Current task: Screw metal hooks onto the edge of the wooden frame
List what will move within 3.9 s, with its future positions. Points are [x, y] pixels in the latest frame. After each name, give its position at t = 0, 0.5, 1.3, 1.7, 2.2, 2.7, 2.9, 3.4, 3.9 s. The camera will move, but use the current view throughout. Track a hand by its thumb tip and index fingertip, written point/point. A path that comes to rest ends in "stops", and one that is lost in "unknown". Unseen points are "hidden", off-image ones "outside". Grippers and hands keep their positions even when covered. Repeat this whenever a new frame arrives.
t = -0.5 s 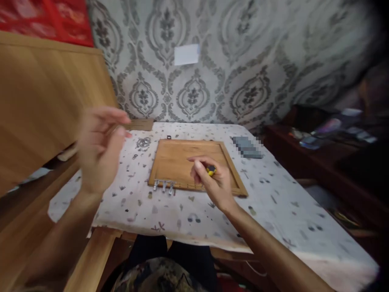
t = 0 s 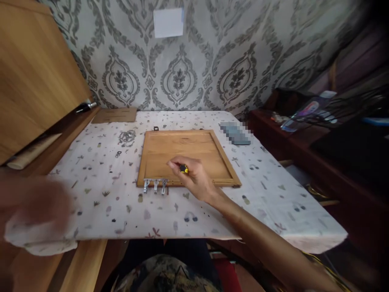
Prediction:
yellow and black screwdriver: [184, 170] [188, 158] [166, 161] [160, 164] [143, 161] [143, 162] [143, 161] [146, 161] [152, 161]
right hand: [169, 165]/[170, 170] [173, 151]/[171, 156] [163, 161]/[165, 165] [158, 171]/[158, 175] [164, 181]/[166, 180] [166, 176]/[163, 177] [165, 173]/[162, 176] [162, 177]/[159, 178] [162, 178]/[159, 178]

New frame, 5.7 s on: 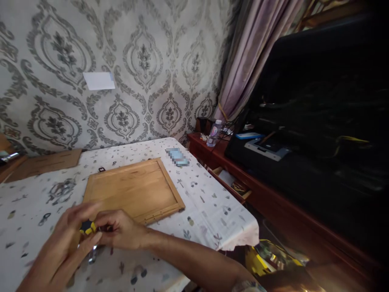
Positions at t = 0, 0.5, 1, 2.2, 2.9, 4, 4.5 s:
yellow and black screwdriver: [91, 230] [98, 217] [99, 216] [77, 213] [71, 215] [84, 212] [91, 212]
silver metal hook: hidden hidden hidden [118, 207] [114, 212] hidden [96, 217]
right hand: [85, 245]/[86, 239] [90, 228]/[104, 227] [98, 223]/[100, 223] [121, 204]/[111, 204] [117, 212]/[115, 206] [78, 209]/[79, 194] [89, 208]/[92, 194]

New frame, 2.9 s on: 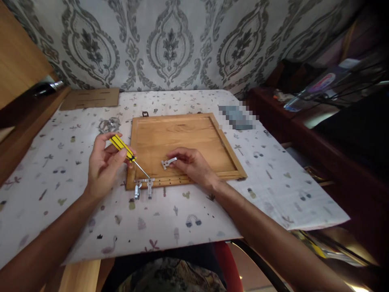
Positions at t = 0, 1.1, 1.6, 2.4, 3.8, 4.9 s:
yellow and black screwdriver: [129, 156] [152, 157] [157, 159] [155, 159] [142, 152] [137, 162]
silver metal hook: [168, 163] hidden [154, 164] stops
left hand: [127, 150]/[120, 138] [155, 165]/[151, 165] [141, 161]/[149, 161] [141, 158]/[147, 158] unknown
right hand: [170, 163]/[166, 157] [147, 151]/[142, 133] [156, 154]/[155, 137] [155, 156]/[153, 137] [150, 154]/[141, 135] [131, 165]/[128, 152]

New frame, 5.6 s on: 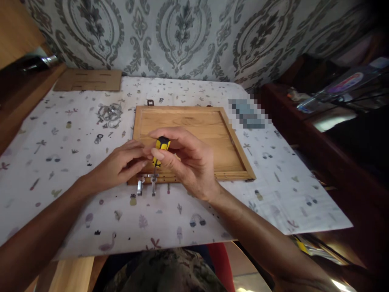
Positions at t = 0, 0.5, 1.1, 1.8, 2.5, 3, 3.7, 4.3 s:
yellow and black screwdriver: [158, 157] [170, 151] [199, 158] [195, 171] [189, 203] [188, 202] [186, 200] [185, 198]
silver metal hook: hidden hidden [172, 154] [175, 166] [168, 183] stops
left hand: [146, 160]/[152, 158] [156, 195]/[157, 175] [171, 156]/[171, 149] [169, 156]/[170, 153] [149, 171]/[163, 175] [143, 175]/[164, 176] [147, 173]/[163, 175] [148, 176]/[162, 178]
right hand: [153, 155]/[149, 138] [170, 144]/[158, 119] [193, 132]/[187, 130] [173, 176]/[183, 178] [165, 195]/[168, 197] [163, 195]/[168, 196] [162, 194]/[167, 195] [160, 193]/[166, 195]

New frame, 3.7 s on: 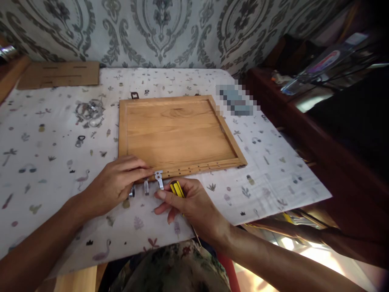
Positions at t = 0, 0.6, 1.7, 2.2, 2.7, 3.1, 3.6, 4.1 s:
yellow and black screwdriver: [181, 195] [179, 194] [180, 181] [177, 182] [176, 182] stops
right hand: [154, 194]/[161, 193] [153, 192]/[160, 193] [165, 182]/[160, 175] [167, 179]/[160, 175] [169, 180]/[161, 178] [168, 179]/[157, 176] [167, 179]/[158, 176] [158, 193]/[155, 173]

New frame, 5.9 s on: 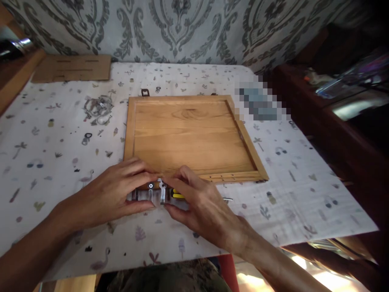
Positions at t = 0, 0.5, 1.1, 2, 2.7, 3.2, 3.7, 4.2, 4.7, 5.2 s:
yellow and black screwdriver: [181, 195] [183, 198] [179, 205] [180, 208] [179, 208] [179, 208] [188, 209] [203, 205] stops
left hand: [154, 201]/[160, 180] [154, 202]/[160, 182] [155, 202]/[159, 178] [154, 201]/[159, 176] [150, 198]/[164, 179] [151, 199]/[163, 182] [151, 200]/[162, 183] [152, 201]/[163, 184] [153, 199]/[161, 184] [76, 129]/[86, 123]
right hand: [169, 204]/[163, 182] [161, 213]/[168, 187] [167, 205]/[167, 205] [168, 204]/[175, 210] [168, 205]/[173, 211] [166, 205]/[173, 210] [170, 205]/[175, 209] [181, 200]/[168, 184] [179, 199]/[165, 188] [183, 198]/[165, 189]

